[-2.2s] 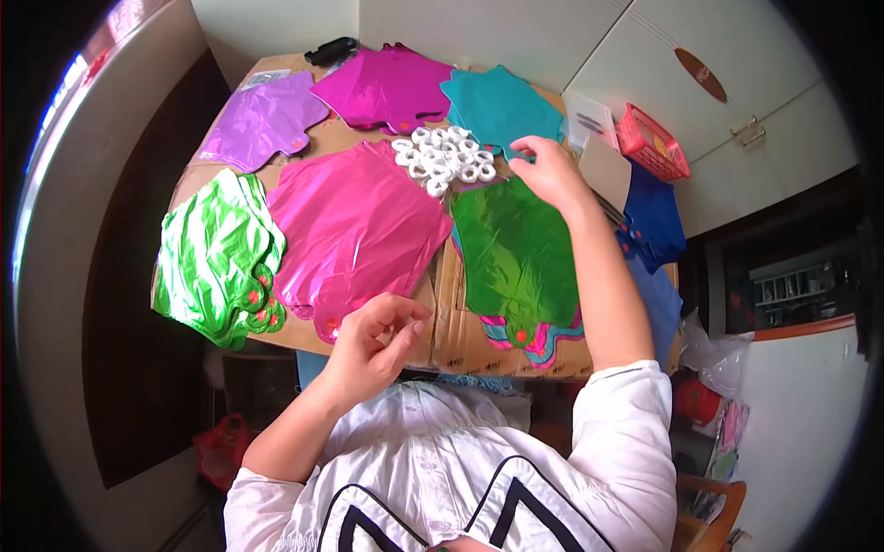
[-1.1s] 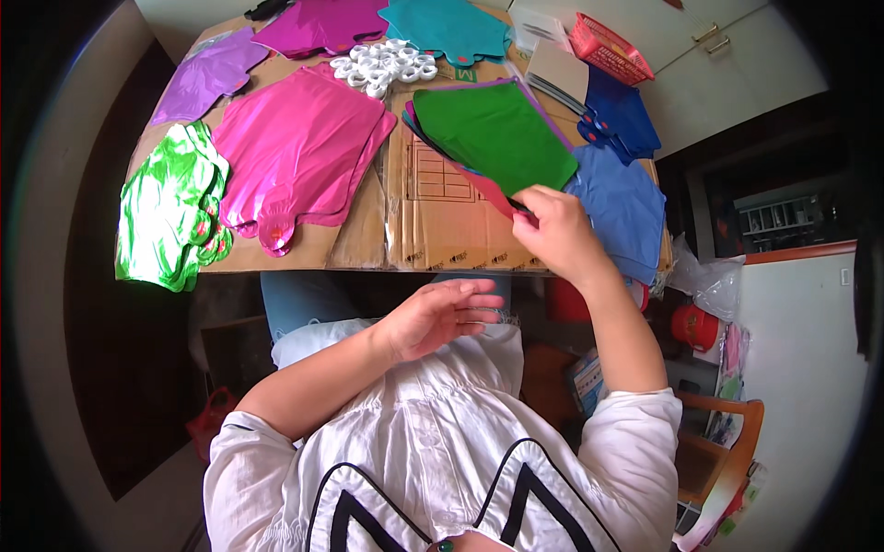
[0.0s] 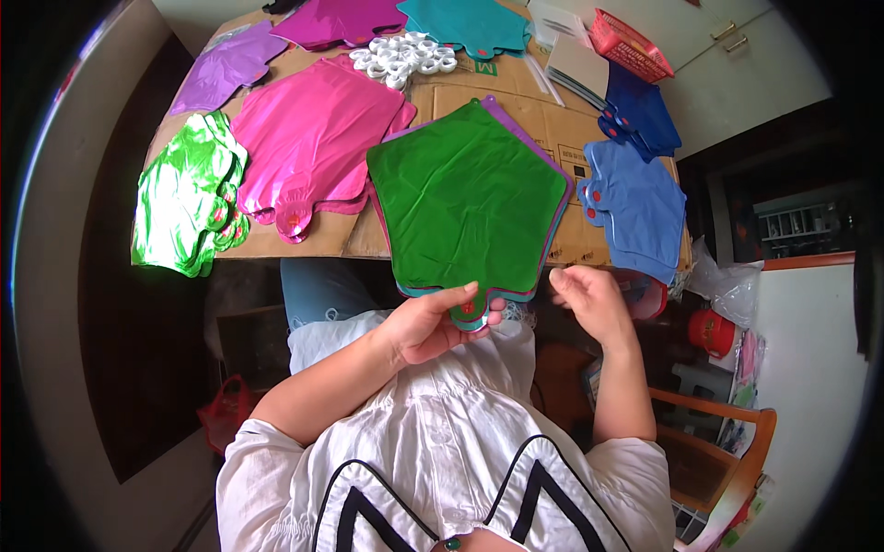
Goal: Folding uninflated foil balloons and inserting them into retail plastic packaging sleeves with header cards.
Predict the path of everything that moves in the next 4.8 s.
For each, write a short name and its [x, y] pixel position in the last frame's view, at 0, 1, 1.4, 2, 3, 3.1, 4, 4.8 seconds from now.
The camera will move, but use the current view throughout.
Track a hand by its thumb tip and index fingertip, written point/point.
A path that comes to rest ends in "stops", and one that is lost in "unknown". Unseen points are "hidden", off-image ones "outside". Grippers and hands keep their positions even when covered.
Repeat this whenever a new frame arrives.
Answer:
stack of foil balloons, green on one side and pink on the other: [468, 204] [478, 230] [468, 234] [472, 228] [473, 219] [473, 218] [472, 216] [491, 205]
left hand: [479, 287]/[493, 289] [475, 331]/[483, 329] [485, 324]/[496, 328] [486, 312]/[495, 315] [481, 299]/[486, 304] [483, 300]/[488, 304] [479, 289]/[494, 294] [499, 274]/[496, 288]
right hand: [551, 273]/[553, 283] [535, 147]/[527, 147] [467, 125]/[489, 126] [479, 135]/[474, 133] [476, 118]/[472, 122] [476, 116]/[476, 124] [482, 124]/[479, 123] [492, 115]/[488, 111]

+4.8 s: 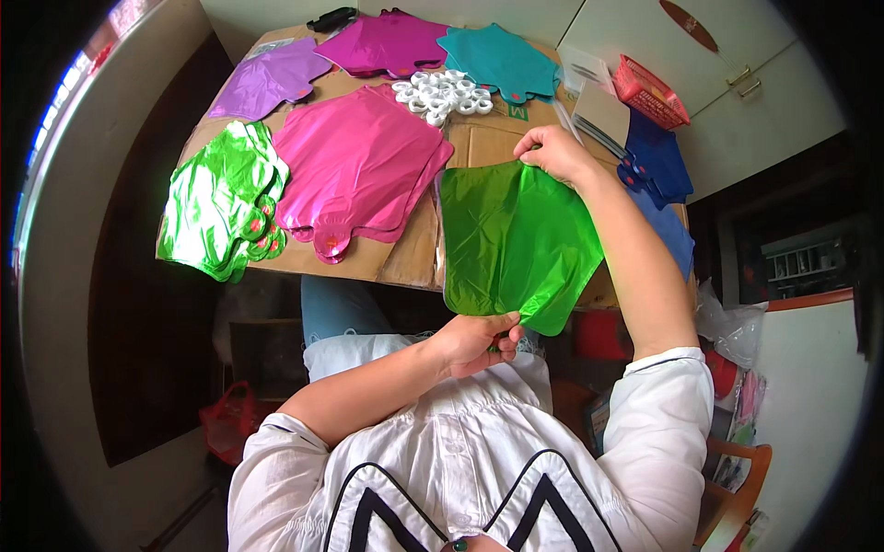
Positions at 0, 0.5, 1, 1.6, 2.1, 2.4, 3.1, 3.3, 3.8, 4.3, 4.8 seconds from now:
left hand: [518, 310]/[515, 322] [517, 310]/[515, 324] [520, 311]/[518, 325] [516, 302]/[509, 318] [516, 302]/[511, 320] [513, 302]/[509, 317] [511, 305]/[519, 321] [461, 354]/[458, 344] [473, 257]/[496, 207] [466, 293]/[505, 205] [473, 273]/[499, 201]
right hand: [521, 158]/[518, 154] [492, 173]/[475, 148] [484, 202]/[458, 191] [530, 213]/[527, 208] [526, 221]/[523, 213] [517, 216]/[514, 208] [513, 215]/[516, 212] [518, 220]/[513, 212] [525, 221]/[527, 214] [586, 275]/[555, 286] [579, 229]/[584, 236]

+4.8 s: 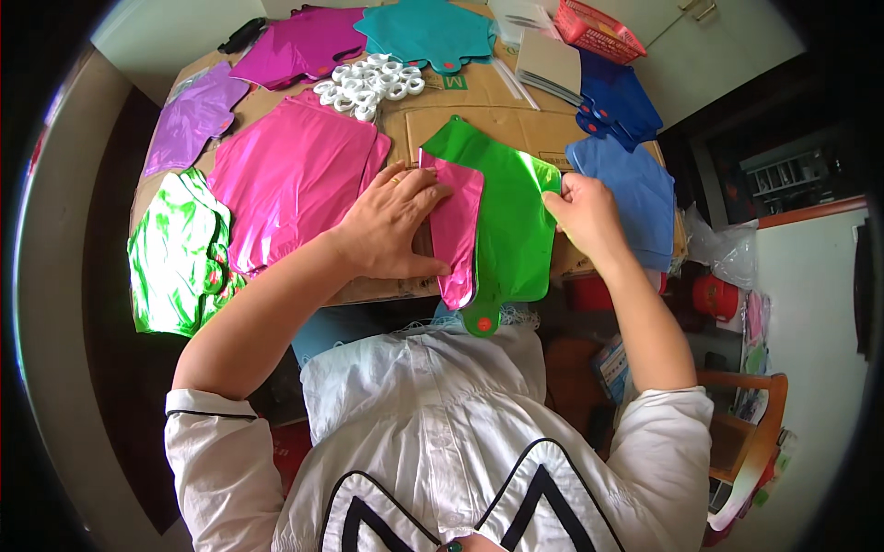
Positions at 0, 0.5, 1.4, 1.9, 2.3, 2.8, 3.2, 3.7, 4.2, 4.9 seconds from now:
stack of foil balloons, green on one side and pink on the other: [489, 224] [453, 217] [467, 224] [463, 225] [462, 228] [465, 240] [486, 285] [475, 367] [457, 309] [456, 310]
left hand: [440, 268]/[450, 186] [445, 287]/[438, 159] [447, 293]/[462, 197] [449, 299]/[456, 204] [453, 274]/[447, 183] [449, 253]/[459, 248] [452, 289]/[467, 284] [409, 320]/[456, 282] [448, 304]/[463, 284] [435, 302]/[438, 309]
right hand: [545, 194]/[552, 199] [454, 199]/[459, 195] [477, 190]/[468, 158] [537, 251]/[535, 235] [459, 206]/[454, 204] [500, 265]/[482, 259] [508, 287]/[496, 263] [537, 315]/[524, 345] [519, 274]/[508, 216] [490, 306]/[480, 311]

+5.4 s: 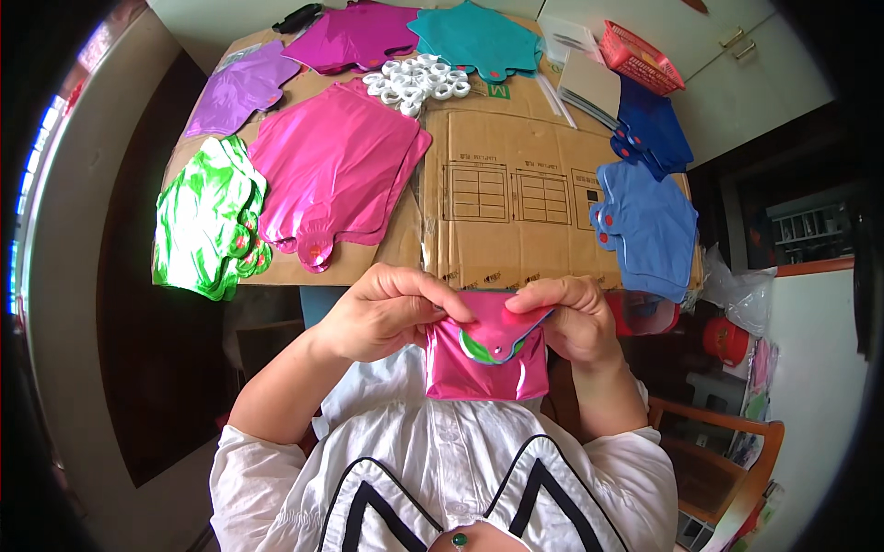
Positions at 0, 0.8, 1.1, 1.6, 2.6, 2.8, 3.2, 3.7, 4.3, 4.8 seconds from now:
stack of foil balloons, green on one side and pink on the other: [486, 348] [495, 265] [487, 268] [524, 260] [660, 236] [659, 237] [652, 235] [654, 235] [665, 231] [526, 269]
brown header card with blue barcode flap: [590, 83] [590, 83] [590, 83] [590, 83] [599, 82] [600, 82] [600, 82] [603, 80] [604, 159] [496, 275]
left hand: [438, 303]/[461, 313] [449, 281]/[465, 274] [449, 285]/[459, 266] [485, 262]/[493, 222] [565, 100]/[564, 94] [568, 95]/[566, 91] [571, 92]/[570, 93] [570, 93]/[568, 90] [523, 218]/[546, 208] [440, 347]/[432, 316]
right hand: [536, 321]/[510, 307] [502, 292]/[499, 281] [498, 298]/[485, 282] [531, 276]/[521, 263] [662, 246]/[658, 241] [662, 248]/[659, 242] [655, 247]/[652, 240] [656, 247]/[652, 243] [670, 243]/[665, 222] [534, 285]/[535, 280]

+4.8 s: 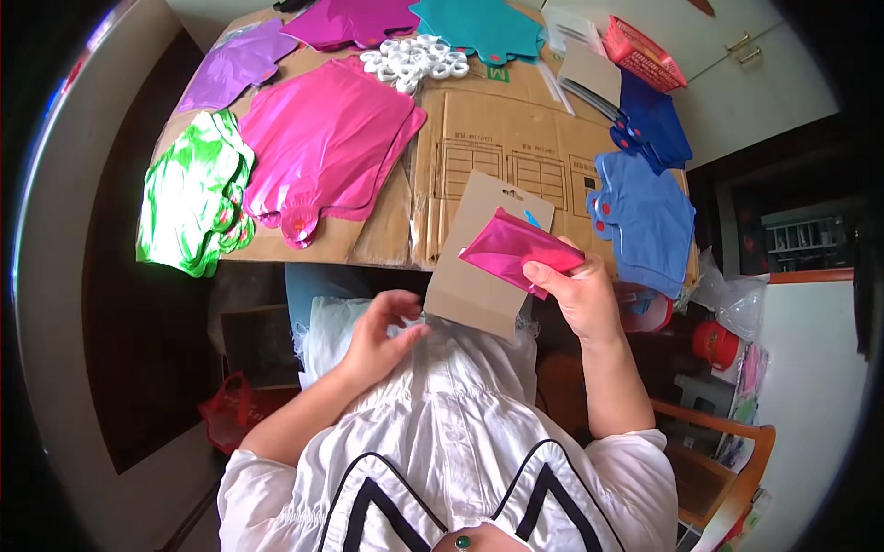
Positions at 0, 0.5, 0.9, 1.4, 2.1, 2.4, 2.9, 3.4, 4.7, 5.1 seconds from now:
stack of foil balloons, green on one side and pink on the other: [518, 253] [488, 278] [476, 247] [490, 268] [501, 283] [499, 277] [460, 265] [452, 257] [455, 264] [440, 252]
brown header card with blue barcode flap: [486, 257] [489, 251] [496, 238] [495, 252] [507, 275] [500, 268] [489, 238] [492, 233] [468, 242] [446, 236]
left hand: [425, 333]/[418, 300] [468, 304]/[478, 295] [468, 297]/[475, 285] [469, 295]/[477, 288] [476, 304]/[484, 295] [476, 298]/[483, 291] [459, 273]/[478, 278] [460, 276]/[472, 279] [434, 289]/[446, 286] [421, 278]/[435, 276]
right hand: [526, 269]/[527, 265] [493, 300]/[497, 287] [464, 333]/[450, 290] [508, 250]/[493, 205] [510, 263]/[504, 246] [498, 244]/[476, 225] [467, 297]/[439, 235] [461, 318]/[446, 229] [590, 316]/[604, 314] [499, 128]/[502, 126]

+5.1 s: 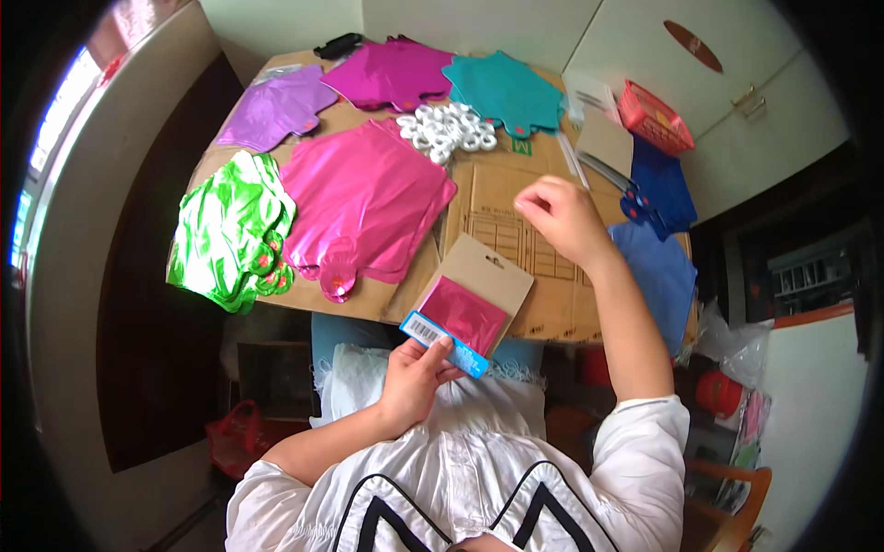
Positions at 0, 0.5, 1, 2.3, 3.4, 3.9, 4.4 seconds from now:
stack of foil balloons, green on one side and pink on the other: [463, 315] [469, 320] [474, 343] [467, 321] [462, 341] [457, 359] [481, 344]
brown header card with blue barcode flap: [470, 301] [474, 306] [475, 311] [477, 305] [474, 320] [468, 338] [490, 323]
clear plastic packaging sleeve: hidden hidden hidden hidden [601, 88] [523, 233] [518, 233]
left hand: [444, 337]/[456, 335] [450, 342]/[462, 337] [454, 354]/[469, 355] [450, 342]/[457, 341] [444, 355]/[448, 367] [437, 374]/[450, 375] [464, 368]/[470, 376]
right hand: [523, 205]/[526, 202] [515, 154]/[515, 152] [494, 329]/[481, 325] [490, 296]/[508, 274] [616, 61]/[615, 65] [540, 248]/[550, 255] [492, 354]/[479, 351]

